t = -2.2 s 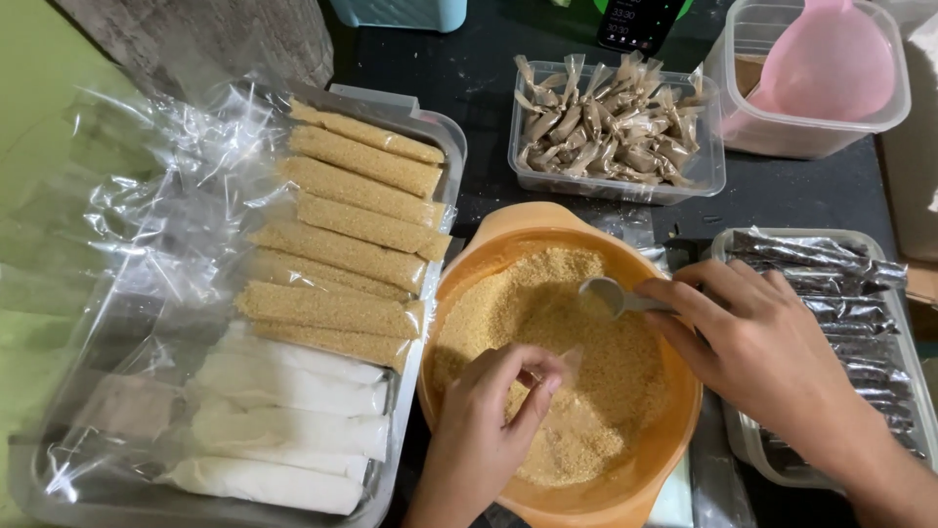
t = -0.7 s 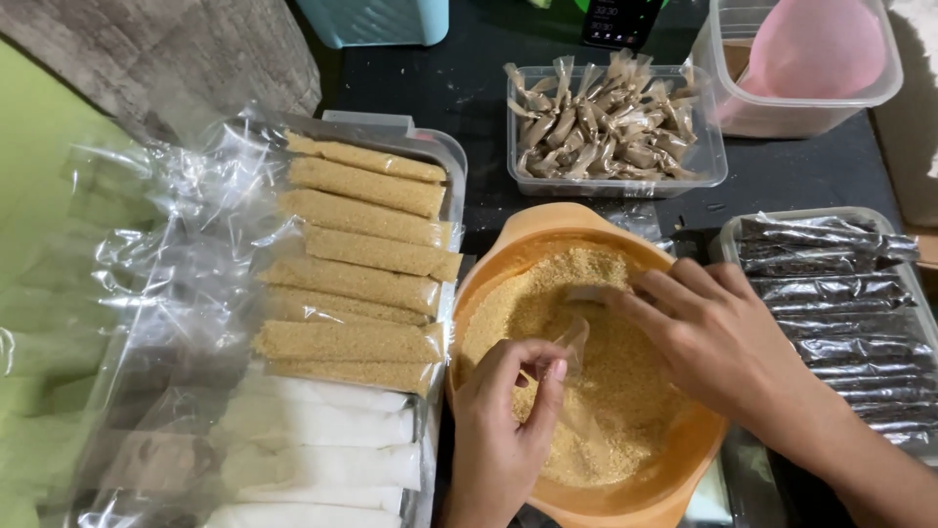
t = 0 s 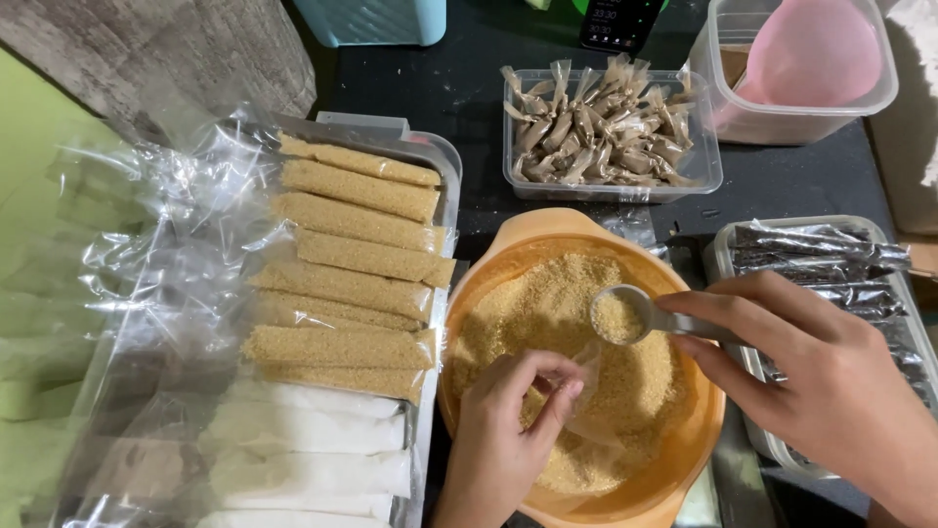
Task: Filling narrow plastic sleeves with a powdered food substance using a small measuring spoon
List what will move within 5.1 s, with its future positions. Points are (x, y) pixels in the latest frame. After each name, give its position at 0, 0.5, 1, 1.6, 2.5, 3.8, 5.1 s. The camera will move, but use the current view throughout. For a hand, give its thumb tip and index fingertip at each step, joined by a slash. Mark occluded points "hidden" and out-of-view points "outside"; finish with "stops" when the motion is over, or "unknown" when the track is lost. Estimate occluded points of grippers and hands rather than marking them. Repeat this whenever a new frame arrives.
grey measuring spoon: (655, 318) (644, 338) (640, 351) (605, 398) (593, 344) (629, 323) (633, 350)
narrow clear plastic sleeve: (577, 390) (581, 400) (583, 400) (591, 409) (578, 404) (566, 381) (571, 390)
left hand: (578, 390)/(575, 380) (577, 396)/(565, 386) (585, 395)/(566, 379) (579, 407)/(568, 378) (587, 397)/(583, 373) (576, 388)/(566, 380) (582, 393)/(558, 369)
right hand: (692, 351)/(665, 304) (678, 362)/(656, 316) (686, 357)/(661, 330) (617, 389)/(604, 367) (648, 359)/(613, 324) (661, 336)/(627, 307) (681, 345)/(653, 339)

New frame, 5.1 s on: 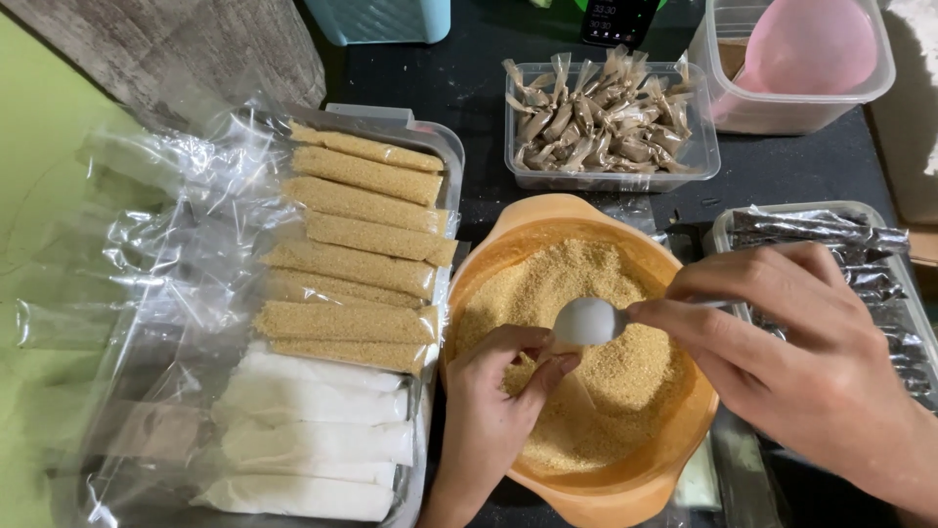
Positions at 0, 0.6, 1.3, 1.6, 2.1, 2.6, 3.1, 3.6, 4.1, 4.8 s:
grey measuring spoon: (621, 317) (622, 330) (602, 330) (591, 333) (592, 328) (636, 292) (643, 310) (635, 322) (602, 301) (618, 294)
narrow clear plastic sleeve: (564, 364) (575, 371) (578, 376) (565, 372) (571, 377) (573, 365) stops
left hand: (575, 366)/(552, 344) (576, 371)/(568, 356) (581, 375)/(575, 364) (569, 368)/(564, 353) stops
right hand: (667, 311)/(639, 305) (661, 349)/(642, 319) (669, 341)/(599, 321) (666, 339)/(594, 325) (618, 341)/(587, 309) (658, 316)/(643, 280) (667, 323)/(658, 299) (666, 324)/(658, 313) (665, 314)/(611, 289) (646, 318)/(622, 286)

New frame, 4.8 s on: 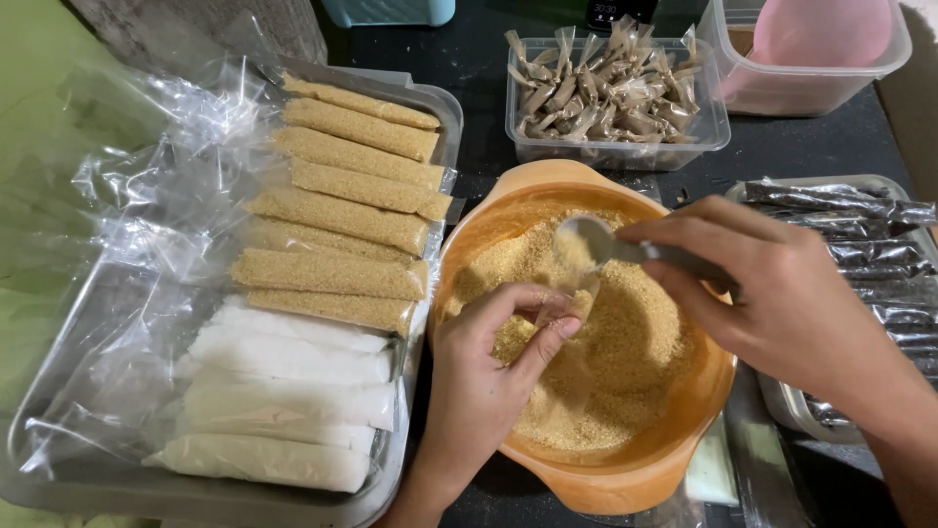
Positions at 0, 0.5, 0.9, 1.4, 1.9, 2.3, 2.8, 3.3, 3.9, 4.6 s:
grey measuring spoon: (621, 248) (652, 252) (635, 266) (623, 248) (619, 294) stops
narrow clear plastic sleeve: (575, 312) (580, 316) (576, 317) (576, 317) (567, 330) (569, 309) (595, 283) (606, 261) (604, 274) (593, 384)
left hand: (578, 327)/(568, 307) (581, 330)/(566, 310) (580, 329)/(565, 302) (578, 330)/(567, 307) (570, 327)/(569, 305) (587, 334)/(572, 301) (594, 336)/(573, 296) (587, 346)/(579, 295) (582, 340)/(584, 306) (558, 309)/(566, 273)
right hand: (652, 271)/(626, 238) (689, 268)/(671, 235) (697, 271)/(659, 250) (671, 278)/(650, 254) (639, 368)/(576, 328) (688, 330)/(619, 267) (690, 318)/(643, 239) (695, 299)/(649, 238) (670, 322)/(615, 275) (607, 390)/(559, 363)

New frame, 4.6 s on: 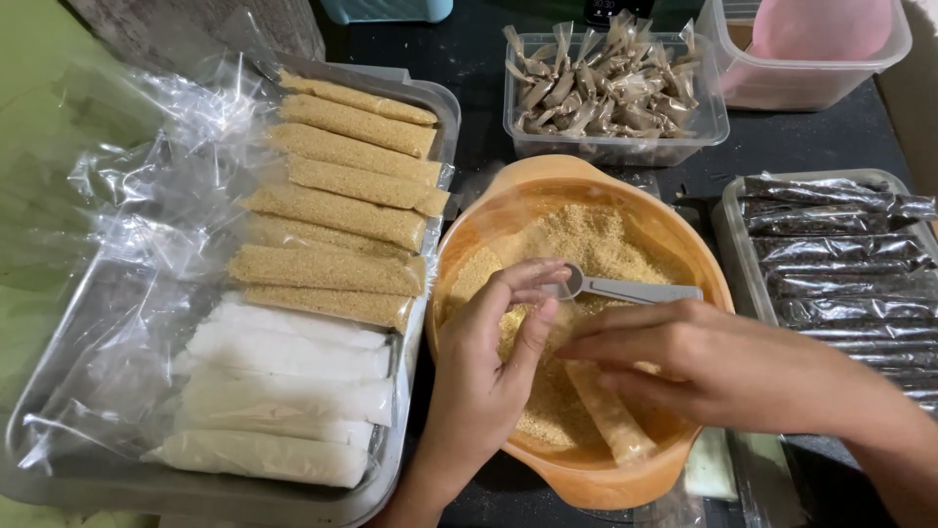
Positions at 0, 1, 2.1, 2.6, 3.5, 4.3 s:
grey measuring spoon: (613, 289) (602, 288) (614, 289) (683, 234) (671, 250) (608, 255)
narrow clear plastic sleeve: (591, 381) (564, 372) (562, 362) (563, 359) (563, 345) (557, 345)
left hand: (554, 305)/(563, 269) (588, 342)/(571, 333) (582, 340)/(578, 329) (569, 341)/(571, 317) (577, 329)/(566, 318) (567, 328)/(563, 297)
right hand: (604, 387)/(557, 360) (649, 313)/(624, 293) (636, 310)/(615, 270) (716, 252)/(688, 216) (711, 262)/(696, 224) (684, 305)/(626, 250)

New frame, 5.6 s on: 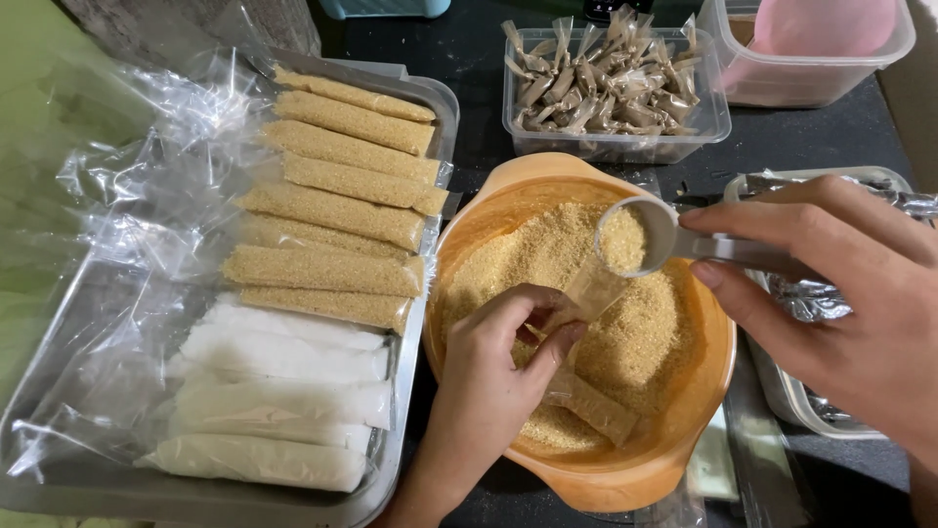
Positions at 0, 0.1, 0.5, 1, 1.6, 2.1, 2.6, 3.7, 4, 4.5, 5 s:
grey measuring spoon: (684, 243) (684, 243) (678, 246) (670, 255) (616, 277) (656, 238) (679, 247) (673, 259) (656, 271) (610, 297) (613, 307)
left hand: (585, 334)/(570, 312) (585, 334)/(571, 313) (587, 333)/(566, 317) (585, 332)/(561, 323) (581, 336)/(561, 304) (588, 337)/(567, 307) (593, 334)/(569, 308) (597, 336)/(566, 316) (592, 336)/(565, 315) (569, 319)/(568, 276) (594, 337)/(580, 309)
right hand: (704, 263)/(694, 214) (703, 262)/(695, 214) (704, 255)/(697, 216) (731, 237)/(690, 229) (655, 310)/(612, 282) (673, 256)/(659, 227) (695, 268)/(697, 215) (704, 268)/(695, 229) (726, 265)/(680, 248) (656, 316)/(637, 289) (669, 338)/(608, 269)

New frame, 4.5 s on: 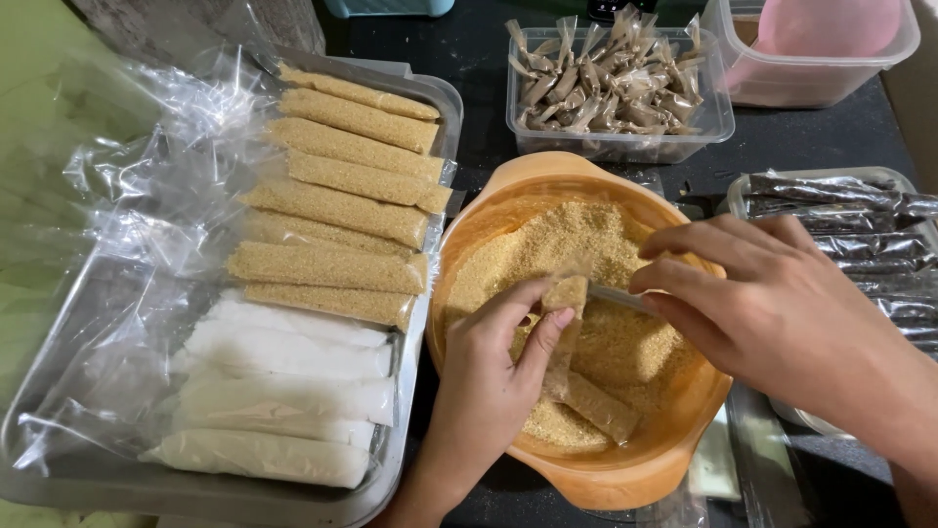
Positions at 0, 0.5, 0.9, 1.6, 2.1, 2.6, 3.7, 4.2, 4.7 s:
grey measuring spoon: (611, 295) (614, 302) (614, 302) (614, 302) (614, 302) (614, 302) (604, 292) (601, 278) (612, 296)
narrow clear plastic sleeve: (560, 345) (571, 323) (584, 326) (610, 301) (606, 294) (634, 352) (567, 353) (574, 368) (575, 366)
left hand: (570, 316)/(569, 273) (595, 334)/(581, 306) (592, 338)/(581, 313) (603, 366)/(596, 332) (597, 347)/(587, 315) (561, 310)/(569, 254) (580, 325)/(573, 317) (592, 343)/(579, 337) (590, 336)/(582, 324)
right hand: (656, 314)/(638, 287) (669, 335)/(610, 266) (660, 350)/(597, 287) (697, 321)/(636, 253) (679, 323)/(615, 281) (675, 334)/(618, 335) (616, 304)/(608, 276) (619, 289)/(614, 269) (618, 308)/(591, 279)

